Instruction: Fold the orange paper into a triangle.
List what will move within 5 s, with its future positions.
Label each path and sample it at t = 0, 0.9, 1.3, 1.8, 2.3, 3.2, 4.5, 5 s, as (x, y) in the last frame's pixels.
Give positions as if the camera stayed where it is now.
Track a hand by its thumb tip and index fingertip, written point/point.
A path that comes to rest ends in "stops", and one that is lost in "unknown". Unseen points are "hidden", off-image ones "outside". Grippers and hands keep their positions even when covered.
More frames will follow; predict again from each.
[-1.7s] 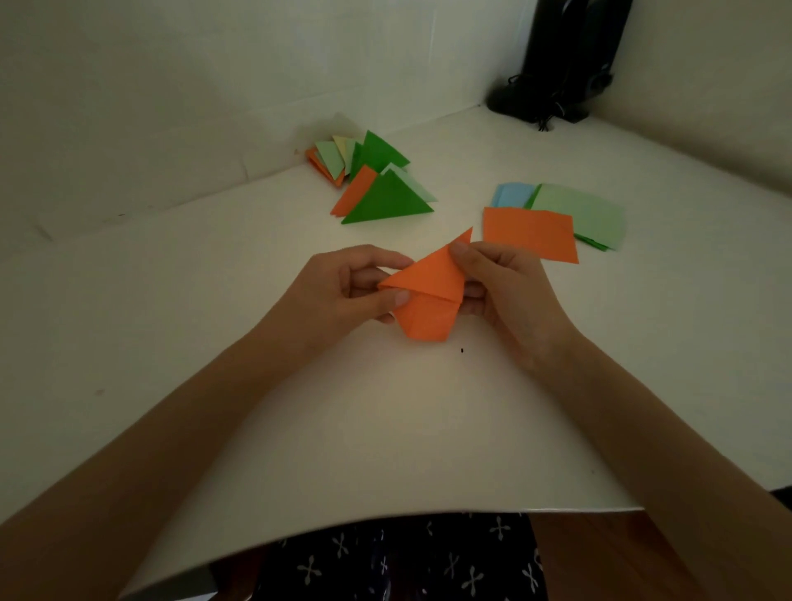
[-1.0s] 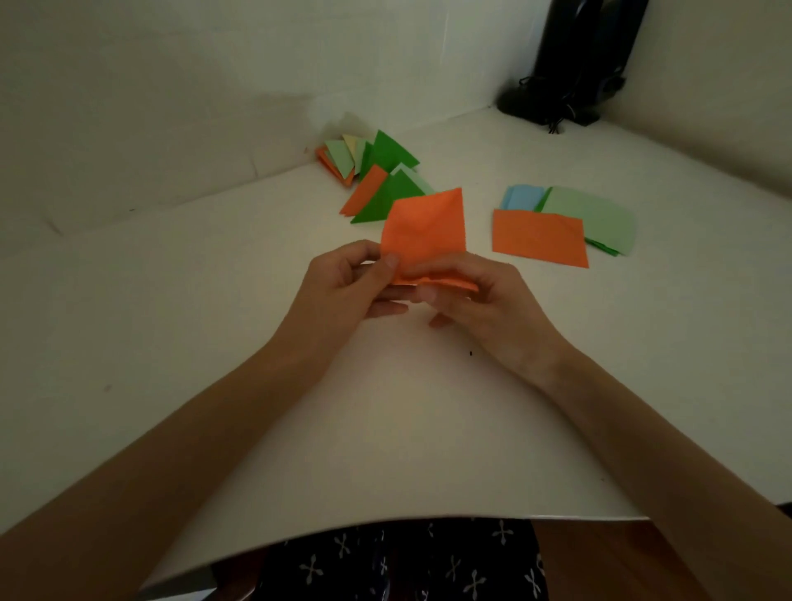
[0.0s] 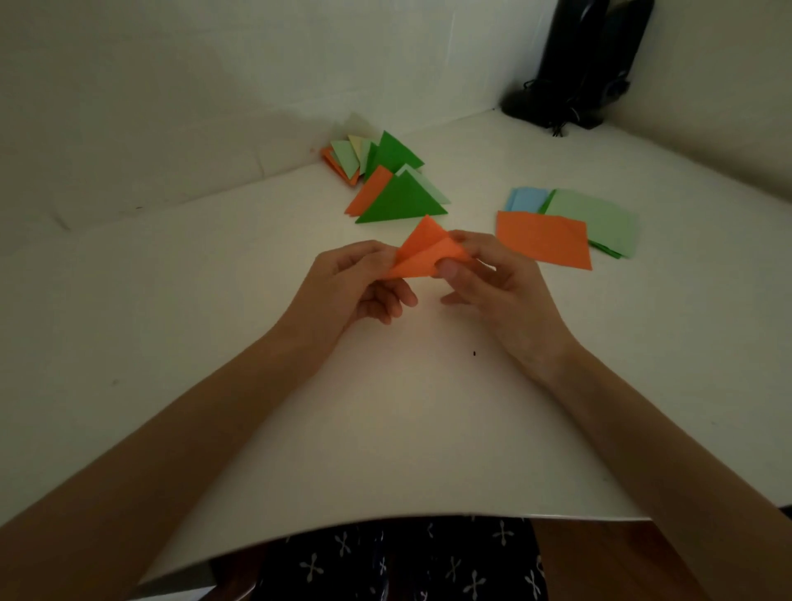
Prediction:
orange paper: (428, 250) (451, 294) (451, 298) (442, 297) (446, 282) (415, 199) stops
orange paper: (544, 239) (544, 239) (544, 239) (544, 239) (544, 237) (495, 222) (412, 233) (417, 248)
left hand: (397, 249)/(410, 266) (413, 329)/(419, 320) (412, 332)/(415, 319) (431, 354)/(406, 328) (415, 330)/(401, 321) (458, 226)/(448, 229) (403, 259)/(401, 221) (395, 258)/(399, 229)
right hand: (437, 265)/(431, 250) (441, 293)/(471, 260) (489, 326)/(462, 300) (439, 291)/(452, 293) (492, 231)/(512, 210) (494, 246)/(489, 239) (442, 262)/(437, 269) (423, 255)/(458, 219)

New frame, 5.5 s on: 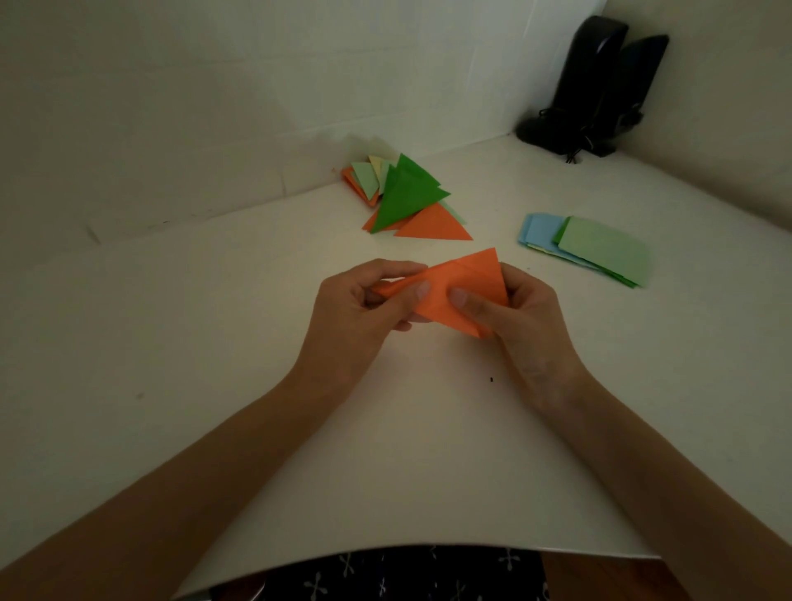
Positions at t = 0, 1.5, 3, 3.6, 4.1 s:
orange paper: (458, 288) (470, 302) (422, 262) (426, 261) (440, 264)
left hand: (426, 286)/(429, 267) (429, 292)/(420, 311) (401, 268)/(417, 269) (408, 279)/(413, 261) (433, 299)/(441, 268)
right hand: (450, 293)/(452, 273) (455, 291)/(457, 291) (440, 297)/(437, 288) (436, 309)/(421, 290) (453, 289)/(465, 293)

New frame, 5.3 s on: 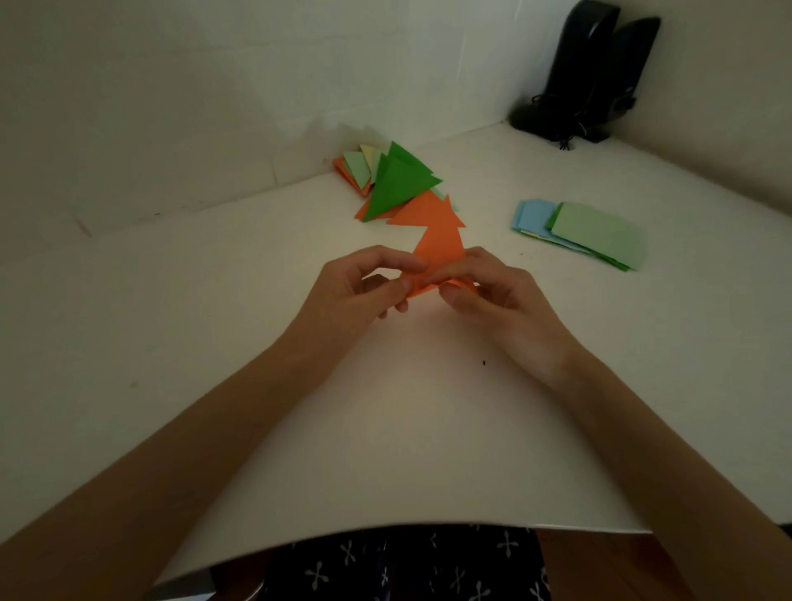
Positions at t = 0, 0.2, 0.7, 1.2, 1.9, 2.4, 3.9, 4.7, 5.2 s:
orange paper: (442, 253) (439, 252) (440, 237) (438, 251) (448, 241) (445, 245) (428, 243) (448, 252) (444, 260)
left hand: (413, 282)/(425, 266) (434, 290)/(430, 265) (423, 280)/(419, 258) (415, 285)/(415, 256) (416, 275)/(407, 258) (414, 272)/(413, 262) (400, 266)/(404, 289) (415, 276)/(410, 261) (419, 274)/(421, 277)
right hand: (440, 291)/(421, 279) (442, 277)/(424, 273) (456, 260)/(452, 263) (431, 284)/(443, 272) (429, 276)/(427, 276) (425, 291)/(423, 294) (442, 286)/(437, 269) (450, 263)/(441, 264) (442, 270)/(453, 237)

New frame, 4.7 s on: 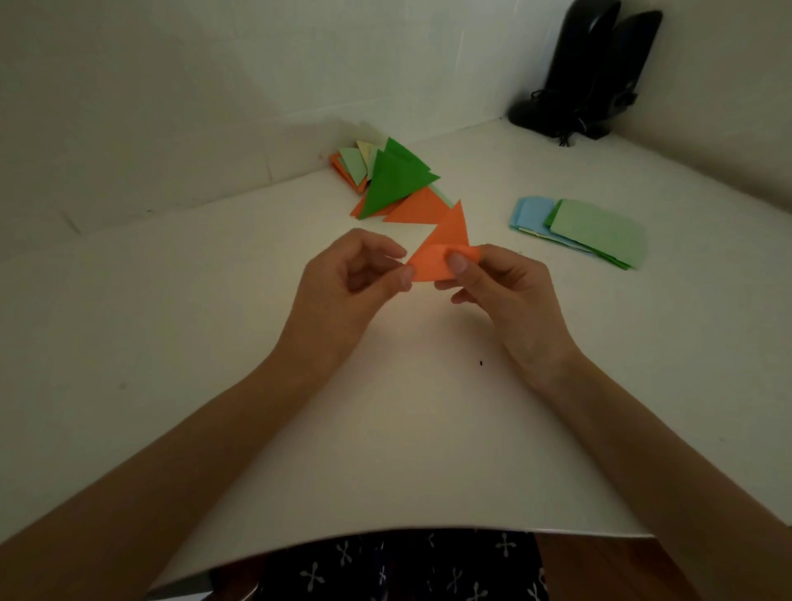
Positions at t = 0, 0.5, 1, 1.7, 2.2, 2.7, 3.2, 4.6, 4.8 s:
orange paper: (444, 250) (441, 258) (442, 259) (460, 296) (453, 289) (452, 282) (404, 245) (419, 249) (429, 251)
left hand: (411, 275)/(405, 259) (415, 272)/(417, 275) (415, 272)/(413, 278) (428, 298)/(426, 302) (422, 299)/(417, 300) (422, 304)/(423, 290) (377, 247)/(391, 272) (386, 265)/(406, 271) (417, 264)/(427, 273)
right hand: (447, 261)/(437, 262) (438, 268)/(450, 235) (442, 284)/(441, 297) (447, 274)/(438, 281) (493, 220)/(460, 270) (485, 235)/(473, 263) (465, 278)/(469, 205) (434, 279)/(428, 262) (442, 268)/(436, 252)

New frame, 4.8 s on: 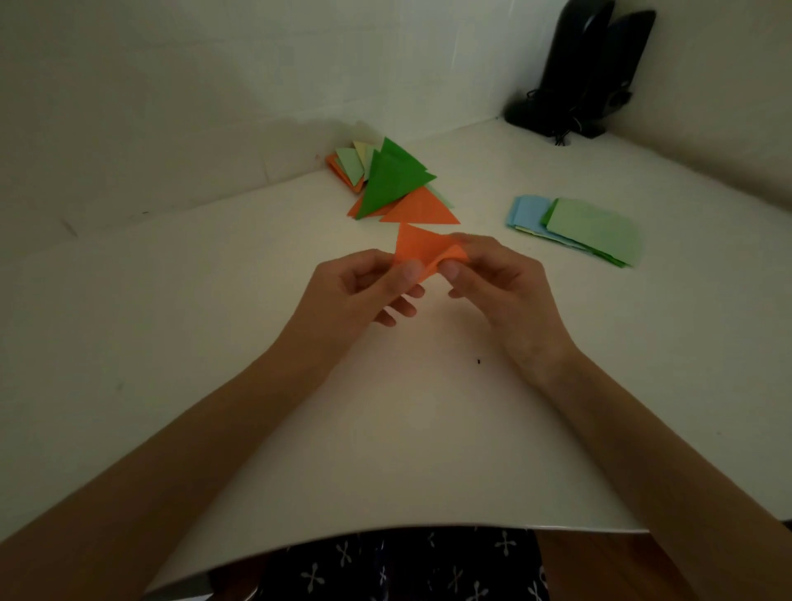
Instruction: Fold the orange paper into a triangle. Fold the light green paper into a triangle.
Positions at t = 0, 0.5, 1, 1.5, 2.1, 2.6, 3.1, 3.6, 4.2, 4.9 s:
orange paper: (426, 250) (426, 283) (432, 274) (437, 286) (439, 293) (436, 295) (433, 286) (430, 265) (428, 212) (421, 211)
light green paper: (594, 229) (594, 229) (594, 229) (594, 229) (594, 229) (594, 229) (594, 229) (614, 232) (597, 219) (450, 296)
left hand: (413, 263)/(423, 273) (409, 274)/(424, 270) (410, 289)/(417, 281) (398, 302)/(424, 277) (403, 335)/(411, 324) (391, 342)/(392, 328) (400, 346)/(403, 315) (416, 306)/(398, 293) (421, 244)/(408, 218) (398, 298)/(398, 289)
right hand: (439, 267)/(432, 251) (437, 269)/(442, 268) (443, 263)/(461, 274) (446, 278)/(472, 298) (446, 287)/(479, 268) (504, 340)/(456, 324) (406, 279)/(448, 261) (510, 224)/(537, 203) (615, 235)/(608, 240) (460, 295)/(448, 289)

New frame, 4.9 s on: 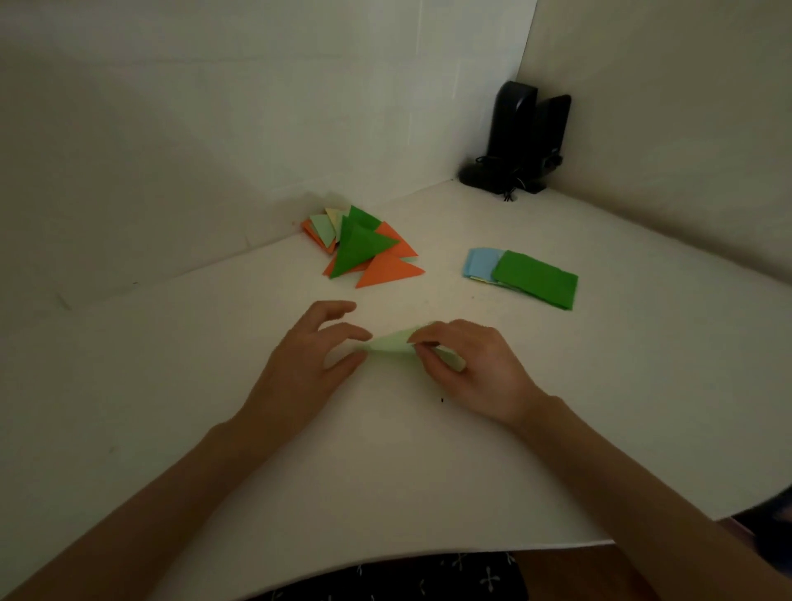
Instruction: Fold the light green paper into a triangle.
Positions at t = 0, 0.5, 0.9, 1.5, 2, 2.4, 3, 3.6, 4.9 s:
light green paper: (415, 342) (401, 343) (388, 344) (399, 336) (397, 348) (398, 348) (399, 344) (403, 343) (413, 328)
left hand: (368, 348)/(368, 339) (374, 363)/(370, 344) (372, 342)/(376, 313) (387, 351)/(397, 326) (377, 350)/(386, 312) (377, 350)/(385, 319) (375, 343)/(382, 317) (371, 341)/(370, 316) (361, 334)/(356, 315)
right hand: (421, 342)/(412, 337) (416, 356)/(404, 351) (410, 348)/(396, 344) (413, 328)/(424, 350) (399, 334)/(413, 317) (406, 343)/(407, 337) (404, 337)/(413, 323) (405, 333)/(408, 331) (422, 316)/(422, 315)

